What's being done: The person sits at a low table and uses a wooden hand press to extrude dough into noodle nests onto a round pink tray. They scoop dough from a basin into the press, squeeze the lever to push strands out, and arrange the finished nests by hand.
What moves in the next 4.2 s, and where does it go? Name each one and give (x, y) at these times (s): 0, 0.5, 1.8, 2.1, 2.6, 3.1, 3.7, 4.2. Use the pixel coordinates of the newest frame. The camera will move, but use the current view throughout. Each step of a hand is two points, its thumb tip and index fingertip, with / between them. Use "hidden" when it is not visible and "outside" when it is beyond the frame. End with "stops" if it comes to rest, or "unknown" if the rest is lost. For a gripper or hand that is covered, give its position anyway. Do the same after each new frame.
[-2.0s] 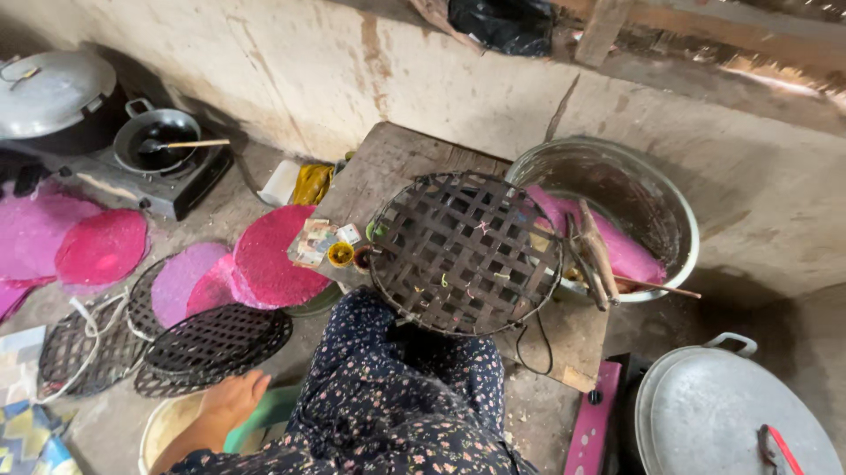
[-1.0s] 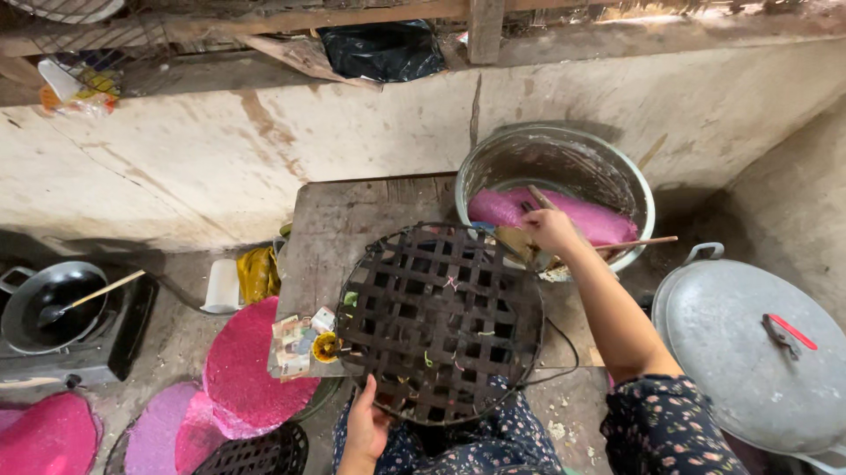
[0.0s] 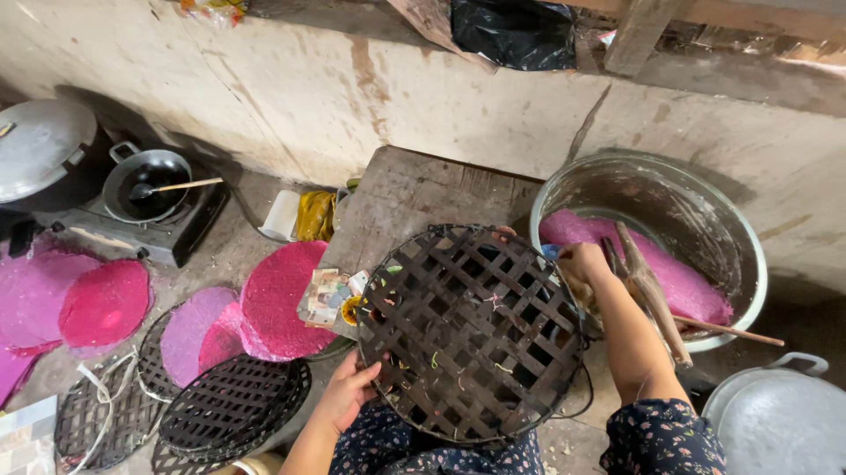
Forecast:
round dark woven bamboo tray: (469, 332) (481, 320) (518, 336) (489, 350) (436, 351) (443, 337) (477, 319) (477, 319)
small blue plastic nozzle cup: (551, 252) (639, 319) (392, 277) (386, 279) stops
small orange plastic nozzle cup: (505, 232) (505, 232) (505, 232) (505, 232) (505, 232) (509, 254) (629, 439) (382, 421)
left hand: (376, 365)/(379, 348) (361, 338)/(361, 326) (403, 263)/(401, 255) (361, 262)/(374, 259) (319, 330)/(328, 326) (320, 322)/(328, 317) (359, 296)/(352, 284) (390, 445)/(399, 409)
right hand: (549, 259)/(549, 250) (656, 345)/(658, 340) (518, 460)/(511, 457) (578, 388)/(576, 384) (527, 312)/(522, 302) (515, 311)/(506, 309) (623, 445)/(632, 442) (441, 472)/(433, 447)

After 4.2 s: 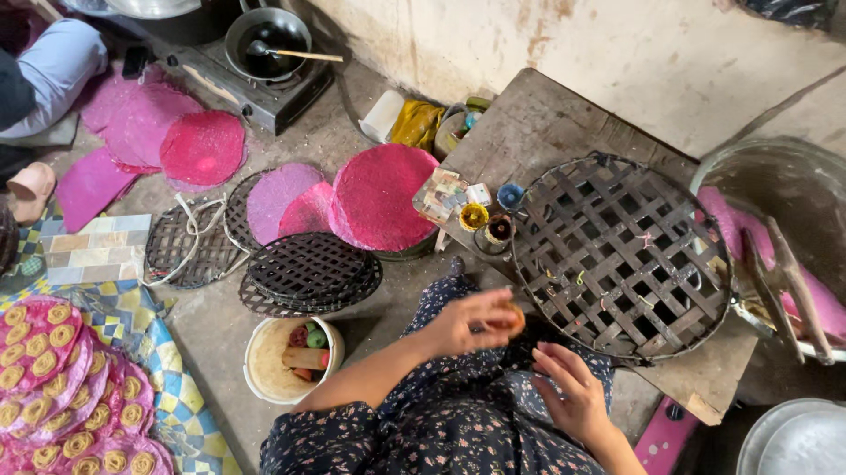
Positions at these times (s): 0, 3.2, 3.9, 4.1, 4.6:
round dark woven bamboo tray: (621, 257) (621, 257) (621, 257) (621, 257) (595, 258)
small orange plastic nozzle cup: (505, 318) (478, 218) stops
round magenta mesh sheet: (386, 197) (375, 182) (648, 72) (678, 155) (604, 241)
left hand: (502, 342)/(514, 314) (355, 175)/(349, 168) (633, 85)/(686, 18) (594, 154)/(629, 95) (526, 258)/(530, 227)

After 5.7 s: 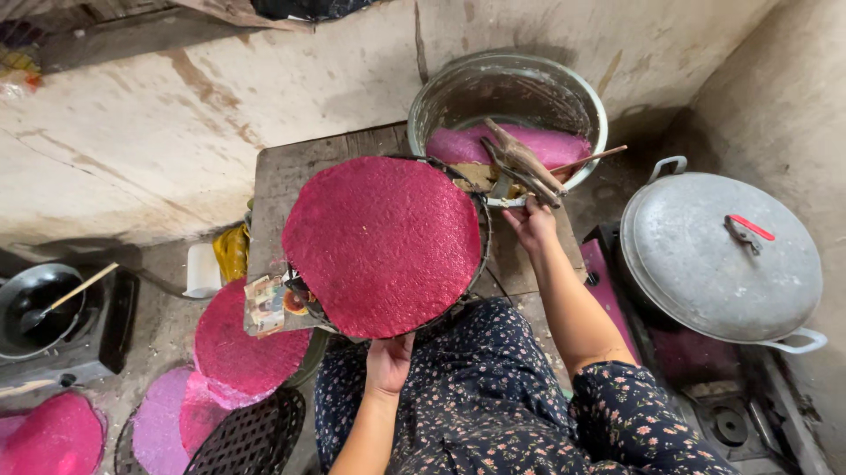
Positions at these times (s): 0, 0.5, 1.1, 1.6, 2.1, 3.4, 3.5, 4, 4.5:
round dark woven bamboo tray: (389, 248) (386, 260) (377, 291) (378, 287) (389, 277) (428, 283) (428, 283) (426, 285) (403, 266)
round magenta mesh sheet: (382, 245) (379, 256) (370, 289) (369, 285) (378, 274) (415, 281) (415, 281) (415, 279) (395, 261)
large grey-green dough basin: (508, 129) (507, 159) (526, 202) (521, 189) stops
wooden press handle with barrel: (518, 173) (518, 173) (518, 173) (512, 247) (509, 256) (478, 235) (475, 239) (473, 244) (527, 252)
wooden press handle with plunger: (524, 157) (524, 157) (524, 157) (528, 228) (533, 218) (581, 189) (580, 193) (597, 206) (621, 211)
left hand: (378, 314)/(391, 301) (349, 336)/(356, 321) (330, 376)/(341, 359) (306, 374)/(339, 353) (310, 377)/(338, 369) (336, 291)/(312, 280) (335, 283)/(313, 272) (344, 373)/(355, 360) (349, 324)/(341, 319)
right hand: (527, 177)/(521, 174) (538, 218)/(534, 216) (533, 308)/(525, 303) (553, 261)/(552, 244) (545, 246)/(541, 233) (629, 268)/(619, 222) (628, 272)/(617, 229) (622, 288)/(618, 257) (650, 287)/(640, 257)

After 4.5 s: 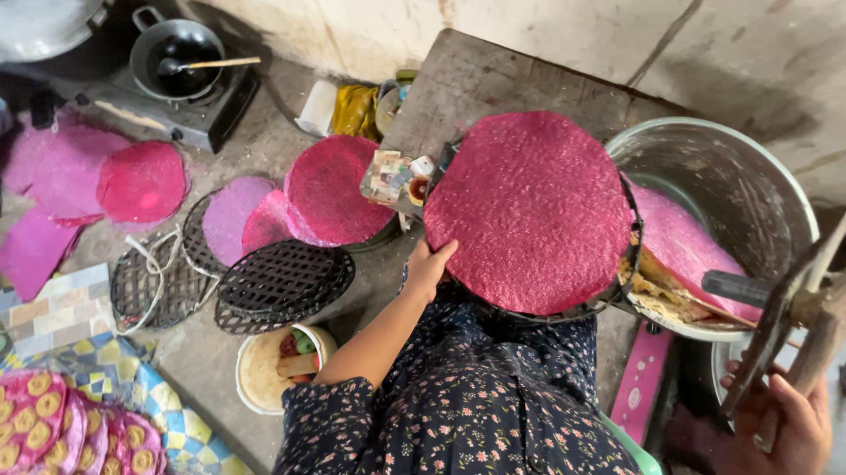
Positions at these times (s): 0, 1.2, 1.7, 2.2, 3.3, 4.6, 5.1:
wooden press handle with barrel: (777, 314) (693, 279) (683, 274) (560, 269) (648, 277) outside outside
wooden press handle with plunger: (820, 314) (735, 280) (728, 276) (579, 251) (661, 276) outside outside
left hand: (454, 241)/(444, 231) (476, 253)/(442, 234) (469, 256)/(422, 223) (482, 130)/(559, 128) (506, 113)/(576, 103) (582, 226)/(585, 247) (549, 270)/(550, 227)
right hand: (775, 389)/(782, 358) (767, 363)/(766, 328) (761, 363)/(762, 330) (652, 357)/(628, 304) (646, 329)/(629, 320) (641, 337)/(635, 315) (670, 326)/(654, 306)

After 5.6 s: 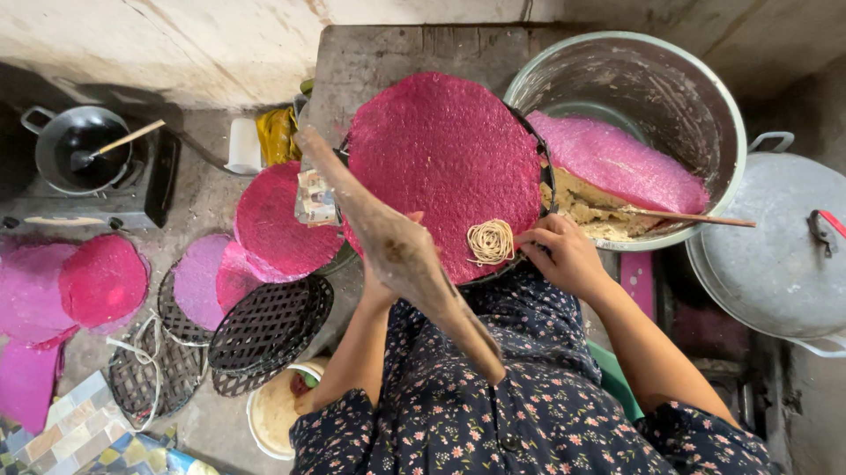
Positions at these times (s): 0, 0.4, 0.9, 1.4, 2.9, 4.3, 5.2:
wooden press handle with barrel: (399, 264) (360, 275) (361, 274) (361, 275) (555, 200) (459, 164) (475, 169)
wooden press handle with plunger: (400, 253) (352, 268) (354, 267) (354, 267) (587, 168) (596, 179) (589, 190)
long wooden spatula: (681, 216) (681, 216) (681, 216) (681, 216) (681, 216) (661, 218) (619, 218)
left hand: (424, 247)/(413, 209) (370, 263)/(371, 223) (372, 266)/(371, 228) (372, 267)/(369, 233) (551, 202)/(542, 190) (514, 175)/(507, 144) (523, 187)/(514, 151)
right hand: (523, 250)/(519, 239) (523, 254)/(528, 249) (521, 251)/(526, 249) (493, 265)/(492, 255) (565, 174)/(580, 138) (641, 218)/(646, 221) (603, 214)/(610, 214)

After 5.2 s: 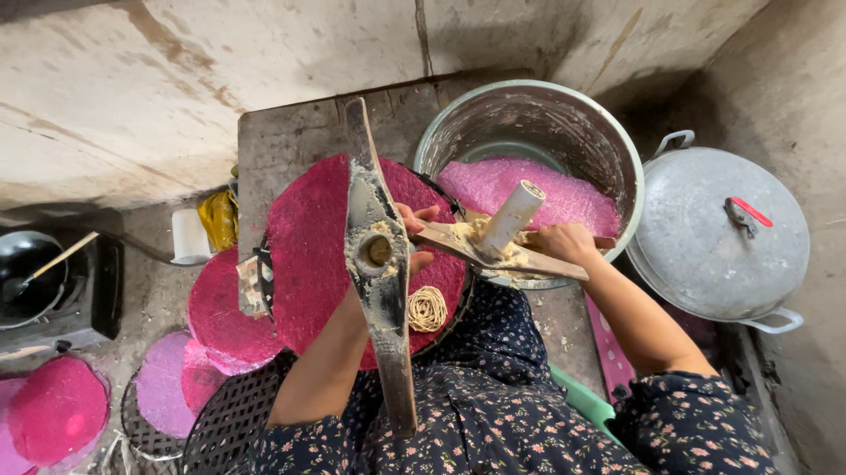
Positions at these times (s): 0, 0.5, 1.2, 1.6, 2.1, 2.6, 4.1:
wooden press handle with barrel: (378, 251) (388, 253) (466, 236) (496, 217) (489, 202) (508, 208) (487, 196)
wooden press handle with plunger: (489, 249) (499, 267) (485, 306) (505, 285) (514, 265) (527, 275) (521, 270)
long wooden spatula: (555, 240) (555, 245) (622, 195) (627, 165) (637, 162) (605, 166) (650, 147)
lump of pale yellow dough: hidden hidden (554, 192) (534, 200) (492, 178) (513, 197) (489, 172)
left hand: (431, 256)/(410, 229) (442, 261)/(433, 237) (473, 256)/(475, 235) (498, 226)/(496, 211) (490, 198)/(485, 188) (505, 212)/(496, 199) (495, 191)/(489, 181)
right hand: (537, 241)/(545, 239) (531, 259)/(537, 254) (648, 220)/(633, 203) (624, 197)/(615, 166) (607, 186)/(604, 166) (558, 202)/(552, 193) (609, 182)/(621, 168)

